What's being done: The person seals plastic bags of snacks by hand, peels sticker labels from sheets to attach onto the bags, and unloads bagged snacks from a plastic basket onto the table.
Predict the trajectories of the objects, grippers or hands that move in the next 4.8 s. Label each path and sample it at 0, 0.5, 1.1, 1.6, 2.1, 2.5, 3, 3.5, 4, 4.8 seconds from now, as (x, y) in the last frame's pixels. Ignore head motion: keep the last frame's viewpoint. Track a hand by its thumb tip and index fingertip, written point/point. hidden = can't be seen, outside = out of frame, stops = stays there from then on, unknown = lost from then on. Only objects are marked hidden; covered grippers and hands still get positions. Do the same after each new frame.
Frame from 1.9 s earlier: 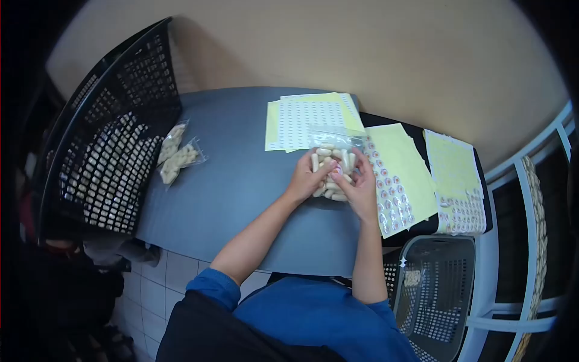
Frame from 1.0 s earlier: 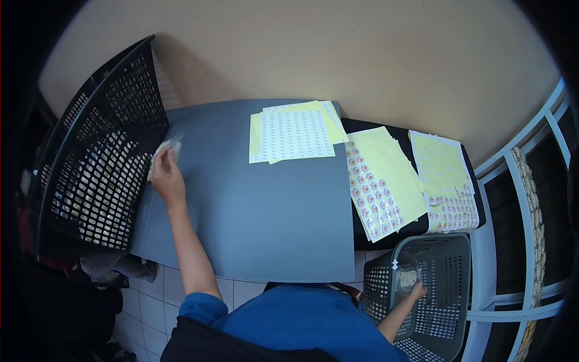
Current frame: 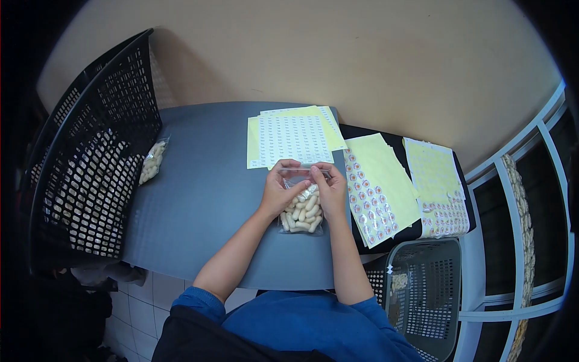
left hand: (306, 179)/(300, 166) (303, 175)/(295, 162) (300, 174)/(290, 161) (301, 176)/(288, 155) unknown
right hand: (313, 169)/(312, 166) (309, 175)/(318, 161) (306, 174)/(316, 161) (307, 175)/(318, 156) (314, 173)/(325, 155) (311, 175)/(322, 156) (315, 174)/(321, 162) (311, 176)/(311, 174) (310, 178)/(312, 175) (273, 167)/(279, 148)

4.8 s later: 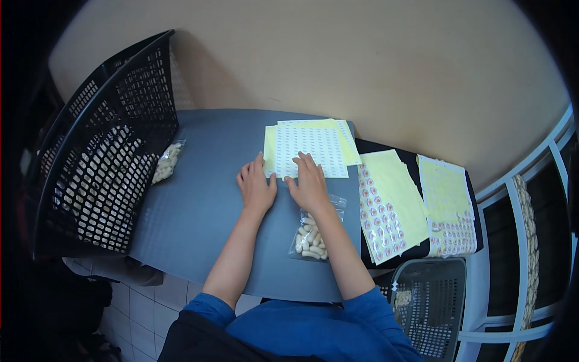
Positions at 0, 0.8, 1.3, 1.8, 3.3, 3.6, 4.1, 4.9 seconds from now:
clear bag of white snacks: (314, 232) (314, 232) (314, 232) (314, 232) (315, 212) (321, 200) stops
small white label sticker: hidden hidden (278, 168) (281, 168) hidden (320, 181) (309, 191) (306, 184)
left hand: (272, 176)/(259, 155) (266, 164)/(248, 148) (270, 167)/(249, 147) (274, 168)/(249, 146) (307, 181)/(309, 174) (320, 191)/(319, 182) (313, 194)/(317, 179) (316, 194)/(316, 175)
right hand: (287, 178)/(295, 160) (281, 174)/(283, 166) (280, 171)/(283, 164) (283, 167)/(286, 163) (331, 178)/(333, 178) (325, 187)/(329, 186) (306, 196)/(311, 197) (305, 195)/(310, 189)

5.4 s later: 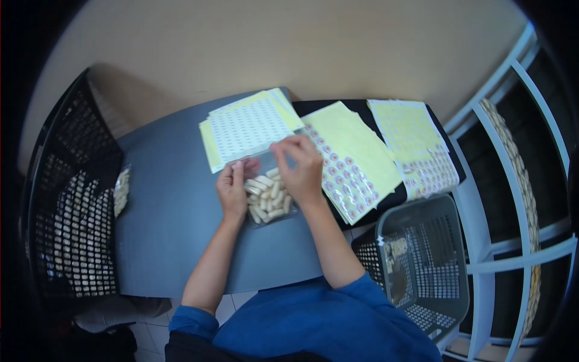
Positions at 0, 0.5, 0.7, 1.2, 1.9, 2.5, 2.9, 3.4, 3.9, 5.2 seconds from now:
left hand: (239, 163)/(248, 160) (240, 164)/(244, 152) (245, 165)/(231, 145) (250, 167)/(239, 146) (348, 167)/(351, 146) (346, 176)/(342, 150) (347, 180)/(344, 149) (347, 181)/(345, 149) unknown
right hand: (276, 152)/(279, 150) (365, 160)/(366, 156) (351, 164)/(356, 150) (347, 166)/(353, 155) (352, 163)/(357, 156) (351, 160)/(353, 158) stops

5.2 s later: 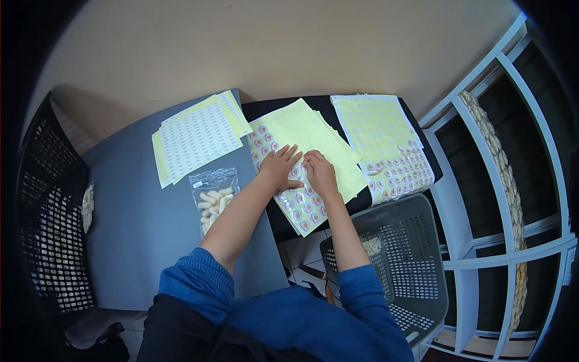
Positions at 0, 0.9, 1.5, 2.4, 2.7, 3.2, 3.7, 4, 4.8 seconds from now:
clear bag of white snacks: (215, 202) (215, 202) (215, 202) (216, 190) (203, 182) (196, 178) (201, 177) stops
round pink logo sticker: hidden (309, 174) (329, 156) (233, 168) (190, 175) (195, 177) (197, 179) (194, 180) (201, 179)
right hand: (306, 164)/(306, 163) (309, 173)/(308, 170) (331, 159)/(329, 158) (219, 216)/(240, 166) (192, 181)/(196, 173) (199, 180)/(204, 179) (200, 180)/(205, 179) (199, 182)/(204, 181) (201, 184)/(211, 178)

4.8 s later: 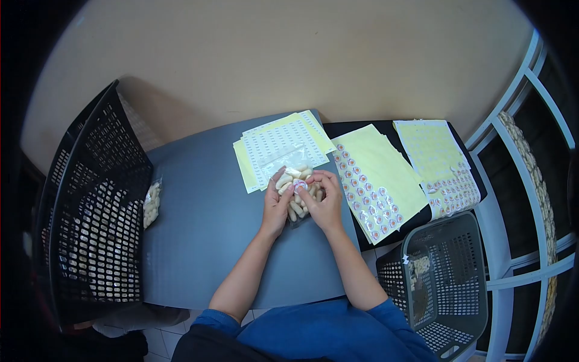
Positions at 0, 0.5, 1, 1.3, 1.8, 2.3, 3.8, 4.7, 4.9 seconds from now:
clear bag of white snacks: (295, 187) (293, 189) (297, 190) (298, 190) (437, 256) (421, 266) stops
clear bag of white snacks: (152, 204) (152, 204) (152, 204) (152, 204) (153, 200) (152, 180) (295, 220) (290, 219) (290, 221)
round pink logo sticker: (299, 186) (298, 188) (295, 195) (299, 200) hidden hidden hidden hidden hidden
left hand: (294, 187)/(285, 168) (296, 188)/(286, 169) (292, 187)/(285, 170) (297, 195)/(288, 173) (171, 202)/(149, 193) (148, 199)/(144, 193) (275, 190)/(278, 188) (272, 190)/(273, 188) (272, 191)/(270, 188)
right hand: (301, 189)/(310, 185) (301, 190)/(318, 172) (299, 193)/(316, 164) (303, 198)/(319, 167) (443, 257)/(455, 260) (423, 218)/(425, 219) (288, 188)/(290, 184) (284, 190)/(285, 185) (282, 191)/(283, 187)

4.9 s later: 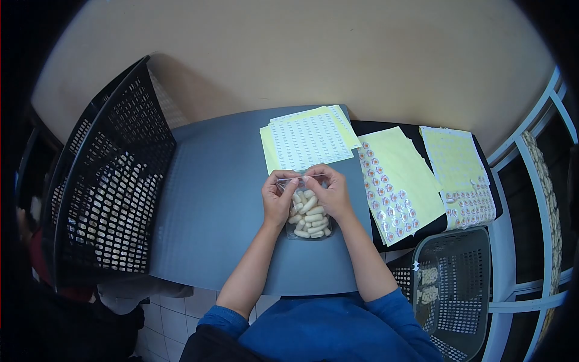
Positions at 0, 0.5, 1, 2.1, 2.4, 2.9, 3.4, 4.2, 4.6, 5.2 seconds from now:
sheet of small white labels: (308, 142) (308, 142) (308, 142) (308, 142) (308, 142) (308, 142) (308, 142) (302, 143) (297, 143) (292, 144)
left hand: (295, 178)/(293, 175) (299, 178)/(288, 165) (298, 178)/(283, 159) (291, 175)/(275, 158) (298, 179)/(283, 160) (299, 179)/(284, 159) (276, 183)/(257, 166) (276, 171)/(258, 156) (270, 174)/(253, 159) (261, 170)/(237, 155)
right hand: (305, 180)/(306, 176) (305, 180)/(307, 176) (309, 177)/(308, 174) (321, 170)/(323, 163) (311, 181)/(312, 174) (312, 180)/(313, 178) (301, 186)/(303, 166) (290, 174)/(285, 169) (284, 177)/(282, 171) (297, 182)/(300, 148)

